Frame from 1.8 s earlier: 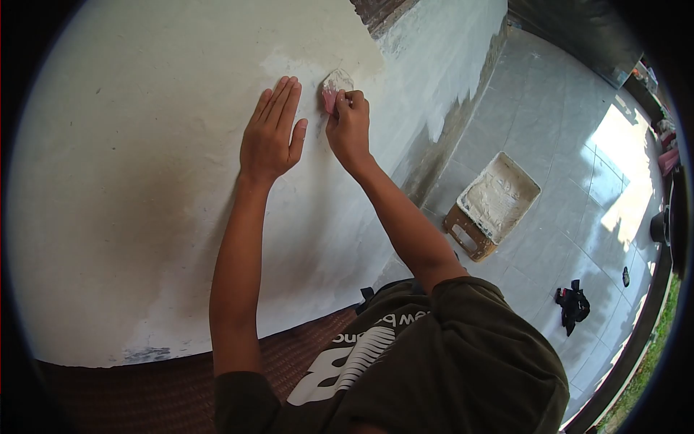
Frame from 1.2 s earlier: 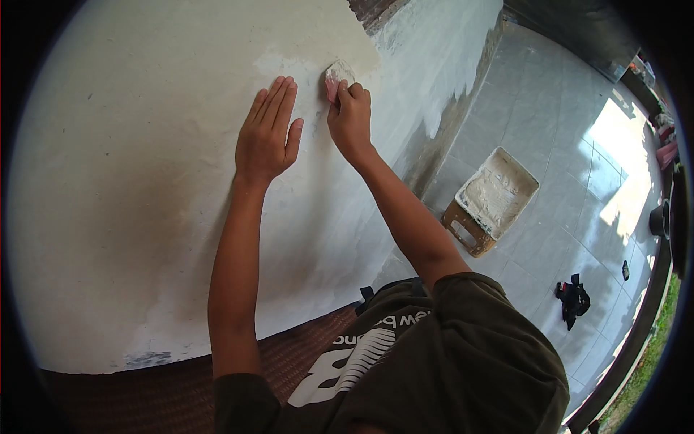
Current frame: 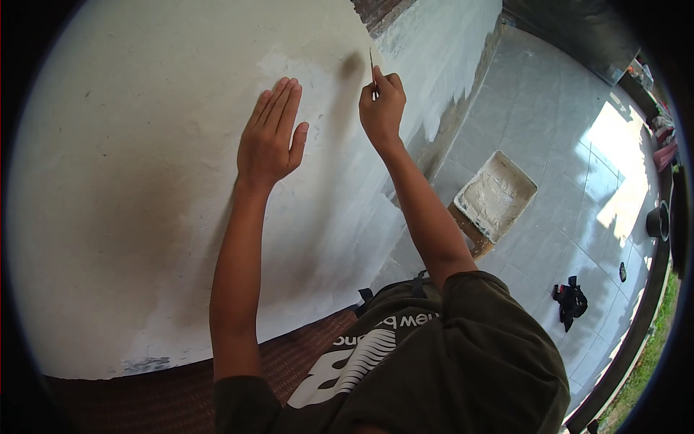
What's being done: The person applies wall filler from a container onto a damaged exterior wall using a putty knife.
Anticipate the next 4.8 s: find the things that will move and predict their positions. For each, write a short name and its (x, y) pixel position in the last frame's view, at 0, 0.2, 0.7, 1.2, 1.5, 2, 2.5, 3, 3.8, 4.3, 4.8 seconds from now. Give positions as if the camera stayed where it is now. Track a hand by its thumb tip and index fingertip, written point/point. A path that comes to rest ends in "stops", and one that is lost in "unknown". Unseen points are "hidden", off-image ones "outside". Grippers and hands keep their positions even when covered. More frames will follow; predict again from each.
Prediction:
reddish putty scraper: (373, 69) (346, 87) (372, 73) (358, 99) (334, 74) (351, 70) (345, 97) (326, 129) (365, 101) (374, 87) (342, 119)
right hand: (368, 89)/(368, 74) (345, 111)/(348, 90) (367, 91)/(368, 72) (356, 124)/(355, 96) (334, 100)/(335, 75) (348, 97)/(351, 69) (343, 118)/(345, 92) (330, 147)/(328, 120) (365, 113)/(360, 107) (376, 105)/(372, 81) (351, 135)/(347, 109)

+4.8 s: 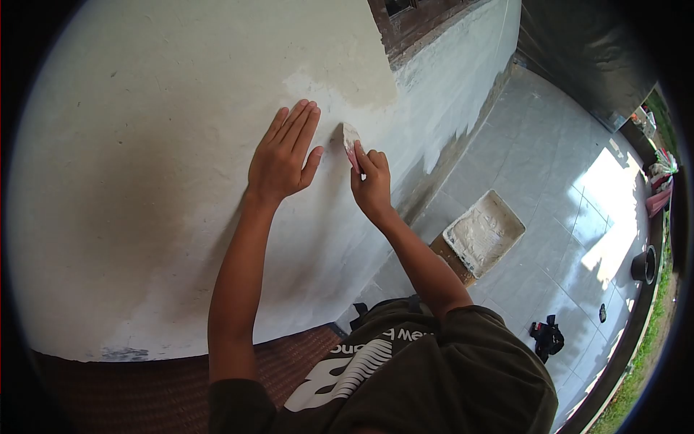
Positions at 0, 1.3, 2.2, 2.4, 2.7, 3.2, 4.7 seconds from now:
reddish putty scraper: (351, 145) (372, 107) (332, 149) (366, 91) (327, 154) (340, 140) (472, 206)
right hand: (357, 163)/(357, 137) (364, 127)/(367, 106) (337, 172)/(335, 145) (362, 113)/(370, 86) (332, 179)/(329, 151) (341, 165)/(341, 138) (480, 214)/(473, 203)

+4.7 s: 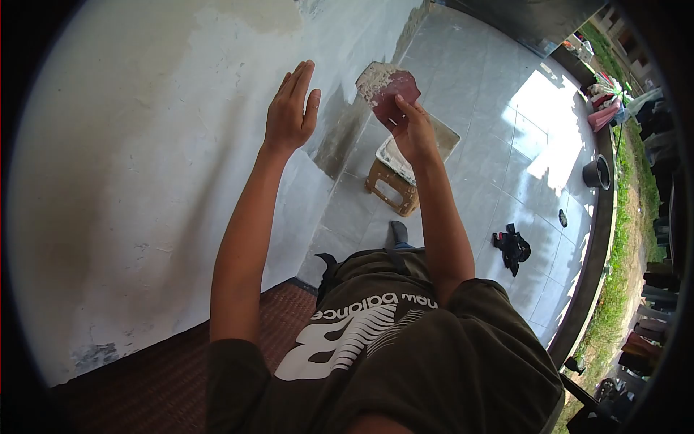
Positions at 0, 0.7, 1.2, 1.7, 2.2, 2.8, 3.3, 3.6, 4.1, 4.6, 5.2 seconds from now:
reddish putty scraper: (388, 91) (427, 125) (424, 160) (411, 162) (410, 162) (406, 165) (404, 165) (400, 161) (397, 157) (372, 126) (330, 83)
left hand: (316, 91)/(313, 64) (381, 114)/(375, 100) (382, 156)/(377, 147) (385, 173)/(382, 165) (385, 177)/(381, 170) (385, 178)/(381, 171) (385, 180)/(380, 174) (382, 182)/(377, 176) (379, 181)/(372, 173) (342, 145)/(329, 131) (252, 110)/(231, 81)
right hand: (398, 96)/(389, 89) (432, 127)/(427, 126) (427, 160)/(430, 158) (415, 163)/(417, 160) (413, 161)/(414, 157) (409, 163)/(410, 159) (407, 164)/(407, 162) (401, 160)/(404, 156) (400, 155)/(397, 158) (379, 126)/(370, 124) (338, 89)/(329, 81)

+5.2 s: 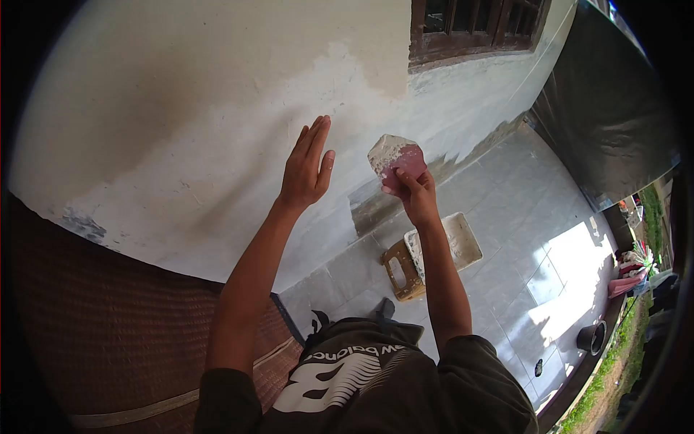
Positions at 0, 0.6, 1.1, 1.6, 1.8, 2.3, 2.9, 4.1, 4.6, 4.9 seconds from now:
reddish putty scraper: (397, 162) (371, 98) (345, 65) (339, 83) (340, 93) (332, 82) (343, 67) (344, 86) (376, 75) (353, 57)
left hand: (331, 150)/(328, 119) (295, 109)/(292, 73) (288, 106)/(288, 77) unknown
right hand: (400, 170)/(398, 159) (380, 117)/(377, 91) (350, 83)/(346, 59) (344, 102)/(339, 78) (339, 110)/(340, 83) (335, 100)/(331, 77) (345, 86)/(344, 63) (343, 99)/(337, 95) (363, 93)/(373, 73) (344, 76)/(357, 56)

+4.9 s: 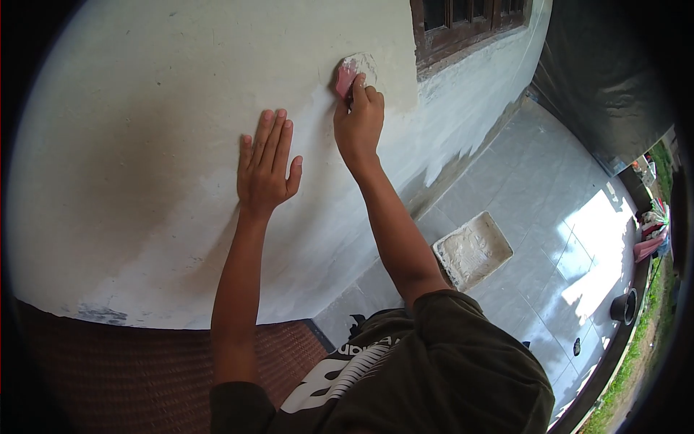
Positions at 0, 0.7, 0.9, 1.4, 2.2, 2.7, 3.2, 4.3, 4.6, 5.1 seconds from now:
reddish putty scraper: (355, 76) (367, 71) (337, 78) (388, 80) (365, 94) (313, 147) (306, 139) (364, 154) (365, 180) (360, 185)
right hand: (348, 100)/(360, 74) (357, 97)/(372, 71) (322, 106)/(342, 81) (375, 106)/(375, 82) (352, 120)/(365, 85) (319, 170)/(319, 139) (308, 167)/(305, 137) (368, 166)/(362, 164) (370, 190)/(361, 186) (358, 196)/(355, 193)

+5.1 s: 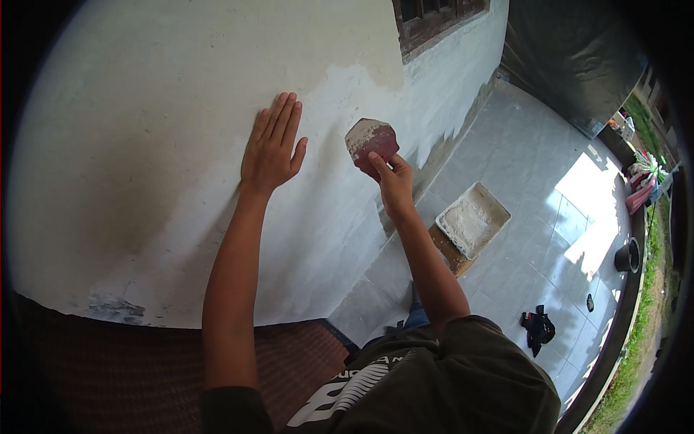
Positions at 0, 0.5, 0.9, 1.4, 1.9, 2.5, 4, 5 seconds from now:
reddish putty scraper: (372, 144) (380, 157) (430, 155) (479, 169) (488, 221) (453, 245) (445, 274) (462, 247)
right hand: (372, 153)/(368, 152) (381, 167)/(377, 166) (432, 167)/(427, 164) (480, 177)/(477, 173) (487, 227)/(486, 230) (453, 251)/(454, 247) (445, 276)/(442, 277) (469, 250)/(467, 250)

